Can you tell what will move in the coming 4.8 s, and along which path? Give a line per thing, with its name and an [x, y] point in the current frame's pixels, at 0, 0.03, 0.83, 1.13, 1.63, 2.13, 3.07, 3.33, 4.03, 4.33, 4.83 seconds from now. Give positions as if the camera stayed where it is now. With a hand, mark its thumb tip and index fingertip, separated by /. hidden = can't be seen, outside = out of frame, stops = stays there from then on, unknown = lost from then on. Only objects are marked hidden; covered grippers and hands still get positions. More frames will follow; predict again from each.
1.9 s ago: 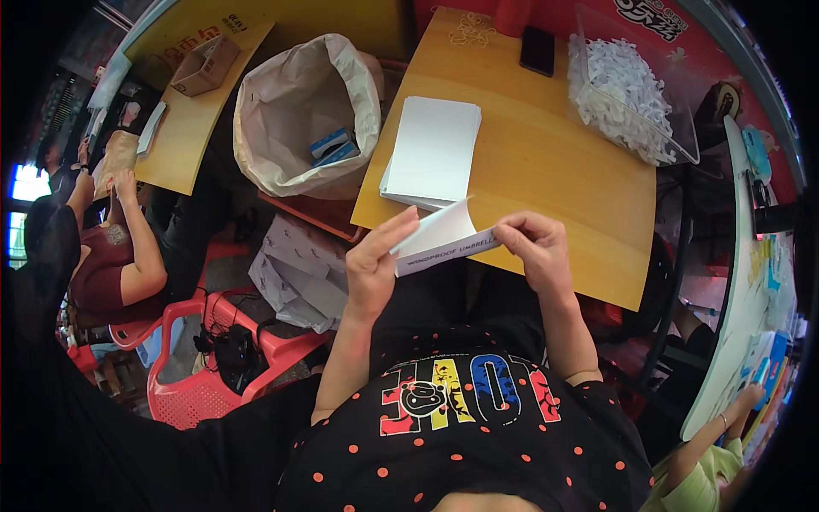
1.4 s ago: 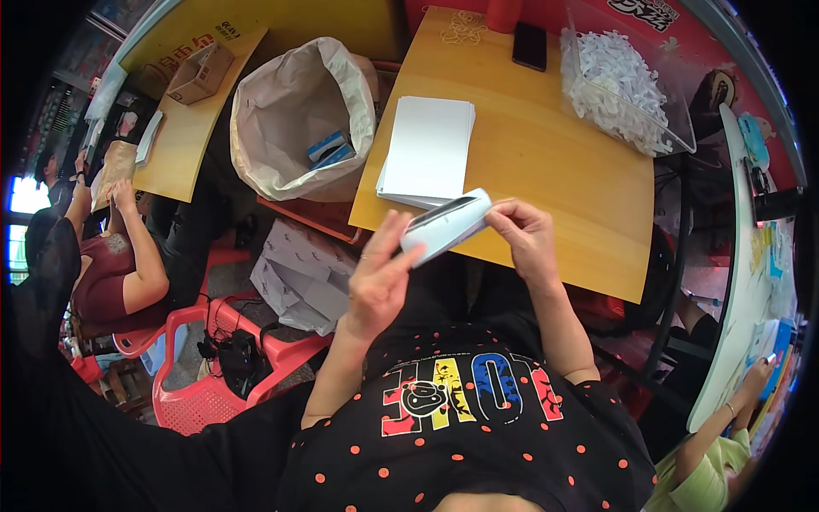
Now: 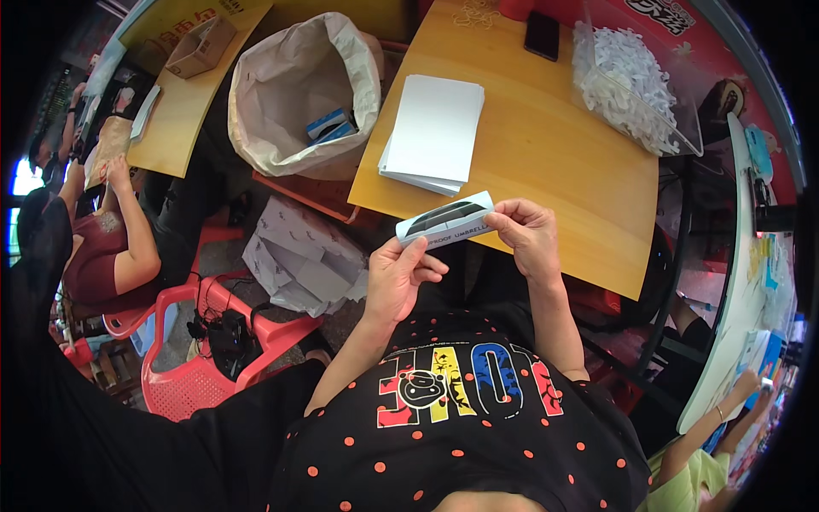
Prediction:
printed umbrella packaging card: [445, 220] [446, 220] [434, 223] [439, 227] [443, 225] [424, 218] [422, 214] [420, 214] [425, 222] stops
left hand: [419, 239]/[433, 232] [419, 239]/[434, 232] [406, 237]/[422, 230] [412, 239]/[428, 233] [427, 243]/[436, 234] [416, 242]/[420, 225] [420, 235]/[421, 219] [421, 236]/[420, 220] [422, 248]/[418, 231] stops
right hand: [490, 214]/[489, 214] [490, 214]/[490, 214] [477, 220]/[477, 217] [464, 231]/[461, 225] [468, 227]/[466, 223] [476, 231]/[475, 223] [470, 225]/[475, 219] [468, 224]/[474, 220] [476, 223]/[473, 223] [472, 226]/[477, 230] [485, 250]/[492, 230]

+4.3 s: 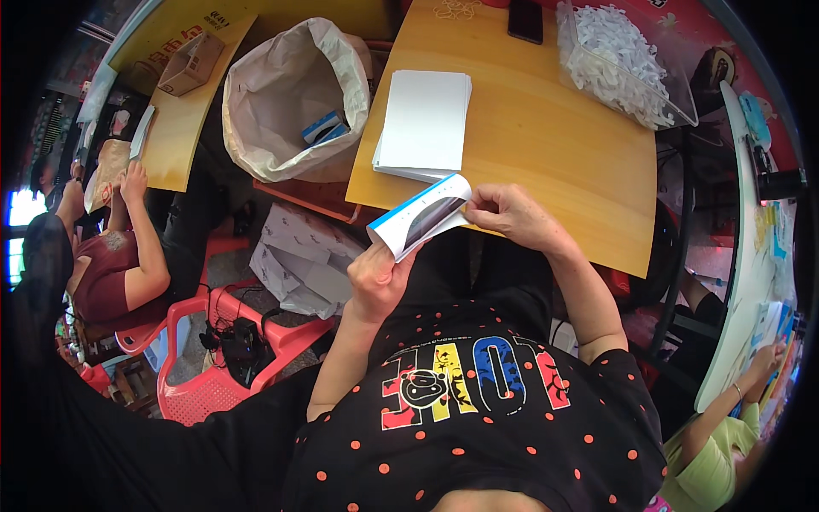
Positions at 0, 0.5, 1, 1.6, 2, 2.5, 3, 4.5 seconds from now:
printed umbrella packaging card: [421, 216] [417, 212] [422, 201] [413, 189] [417, 194] [421, 198] [441, 198] hidden
white adhesive backing strip: [458, 215] [455, 213] [428, 319] hidden hidden hidden hidden hidden
left hand: [419, 240]/[415, 227] [414, 235]/[412, 222] [413, 223]/[417, 210] [384, 202]/[397, 195] [392, 209]/[405, 198] [402, 214]/[411, 202] [431, 207]/[434, 198] [350, 217]/[358, 207]
right hand: [469, 214]/[475, 217] [483, 235]/[487, 215] [494, 297]/[477, 287] [501, 167]/[503, 158] [472, 188]/[474, 190] [458, 200]/[460, 187] [458, 198]/[456, 189] [457, 171]/[448, 160]

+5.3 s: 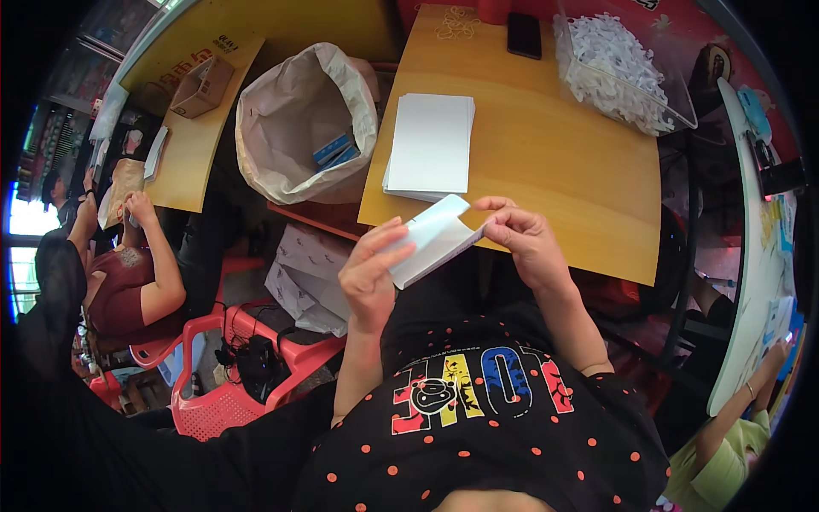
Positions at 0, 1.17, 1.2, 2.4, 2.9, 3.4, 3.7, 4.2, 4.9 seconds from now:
printed umbrella packaging card: [434, 241] [443, 239] [443, 239] [433, 240] [432, 241] [430, 239] [437, 241] [418, 240] [423, 225]
left hand: [395, 257]/[412, 244] [420, 267]/[431, 253] [422, 267]/[431, 253] [413, 260]/[428, 249] [415, 256]/[430, 249] [412, 253]/[428, 248] [425, 258]/[437, 249] [418, 258]/[422, 248] [423, 247]/[420, 236]
right hand: [486, 229]/[483, 232] [486, 226]/[489, 227] [485, 227]/[489, 227] [480, 229]/[477, 221] [478, 230]/[474, 224] [470, 230]/[468, 222] [470, 234]/[471, 229] [474, 236]/[474, 222] [474, 230]/[477, 226]

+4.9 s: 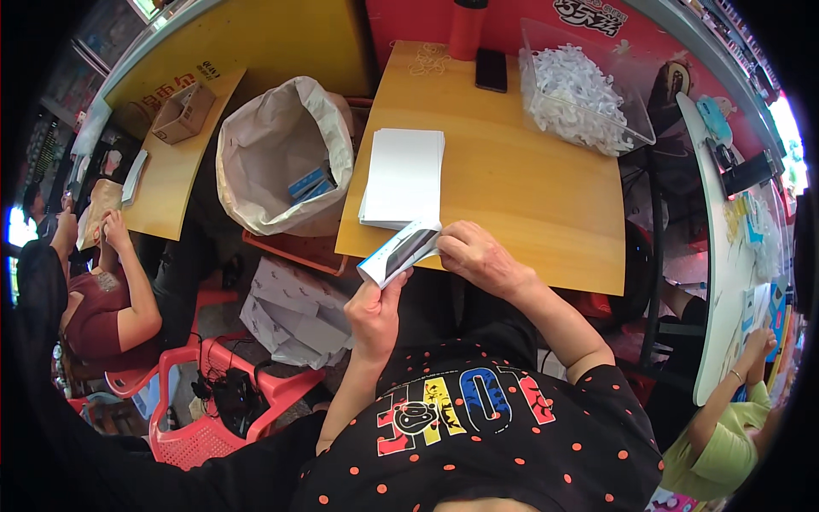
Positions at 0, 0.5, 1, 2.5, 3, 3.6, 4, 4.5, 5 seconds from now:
white adhesive backing strip: hidden hidden [434, 252] [431, 265] [442, 355] hidden hidden hidden hidden
left hand: [399, 274]/[396, 263] [397, 278]/[395, 265] [400, 278]/[396, 266] [393, 281]/[389, 268] [389, 279]/[387, 265] [361, 257]/[368, 250] [368, 253]/[377, 245] [377, 262]/[383, 252] [403, 264]/[395, 255]
right hand: [447, 256]/[450, 251] [446, 253]/[447, 249] [445, 253]/[447, 248] [457, 288]/[460, 270] [488, 337]/[477, 325] [499, 176]/[495, 170] [435, 234]/[440, 235] [421, 247]/[419, 235] [420, 253]/[417, 247]

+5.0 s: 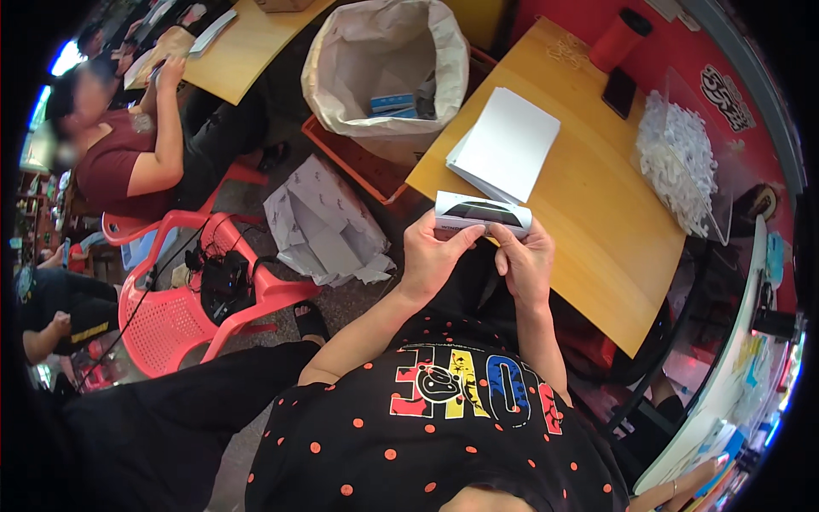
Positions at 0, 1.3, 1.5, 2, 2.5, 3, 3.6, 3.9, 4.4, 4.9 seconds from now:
printed umbrella packaging card: [482, 215] [387, 81] hidden hidden hidden hidden hidden hidden hidden hidden
printed umbrella packaging card: [507, 142] [507, 142] [507, 142] [507, 141] [459, 208] [474, 234] [481, 233] stops
left hand: [478, 227]/[473, 214] [387, 157]/[386, 144] [387, 213]/[394, 205] [433, 207]/[443, 205] [429, 197]/[435, 165] [445, 244]/[445, 255] [448, 251]/[459, 248] [450, 245]/[463, 234] [452, 246]/[457, 235] [455, 244]/[467, 235]
right hand: [498, 224]/[497, 217] [511, 202]/[522, 178] [513, 199]/[523, 171] [518, 199]/[511, 185] [508, 265]/[510, 257] [519, 225]/[512, 227] [524, 237]/[526, 236] [518, 235]/[524, 236] [517, 232]/[519, 228] [518, 230]/[520, 226]

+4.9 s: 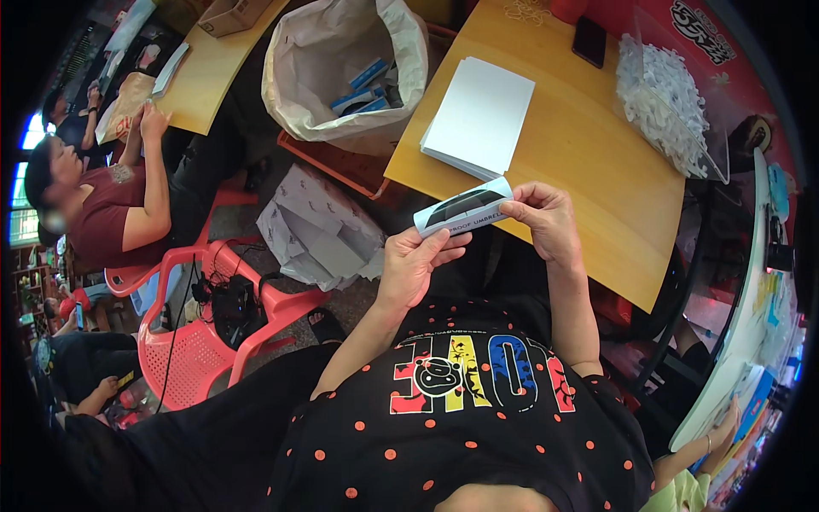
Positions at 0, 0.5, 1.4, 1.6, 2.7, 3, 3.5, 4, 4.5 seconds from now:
printed umbrella packaging card: [463, 210] [461, 209] [436, 187] [439, 187] [460, 184] [460, 186] [457, 187] [458, 196] [451, 184]
left hand: [443, 231]/[454, 219] [442, 226]/[453, 214] [407, 200]/[420, 189] [412, 199]/[422, 188] [451, 213]/[451, 200] [450, 215]/[449, 201] [451, 217]/[449, 203] [450, 224]/[450, 210] [441, 213]/[443, 199]
right hand: [504, 204]/[506, 199] [503, 204]/[505, 199] [705, 444]/[665, 444] [649, 292]/[628, 276] [508, 200]/[517, 199] [507, 195]/[517, 197] [512, 188]/[508, 186] [497, 200]/[497, 202] [505, 179]/[502, 176]

